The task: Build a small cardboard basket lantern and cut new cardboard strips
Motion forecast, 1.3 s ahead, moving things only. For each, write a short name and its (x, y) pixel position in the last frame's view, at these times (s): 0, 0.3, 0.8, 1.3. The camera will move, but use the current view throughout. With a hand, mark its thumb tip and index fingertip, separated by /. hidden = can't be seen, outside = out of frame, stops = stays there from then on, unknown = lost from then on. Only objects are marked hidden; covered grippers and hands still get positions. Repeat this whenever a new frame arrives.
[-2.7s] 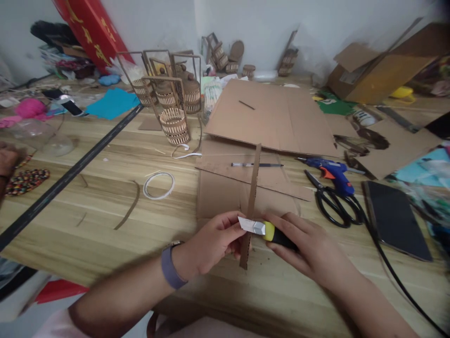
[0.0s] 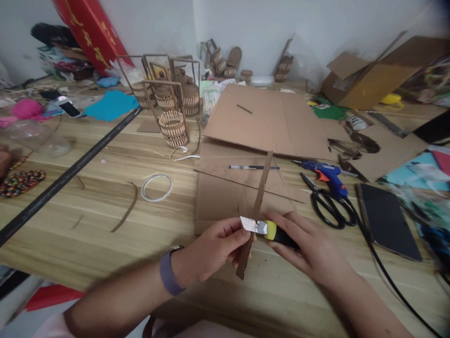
yellow and black utility knife: (271, 231) (281, 221) (274, 231) (270, 235)
right hand: (271, 238)/(265, 217) (281, 227)/(275, 207) (275, 237)/(268, 216) (270, 243)/(262, 221)

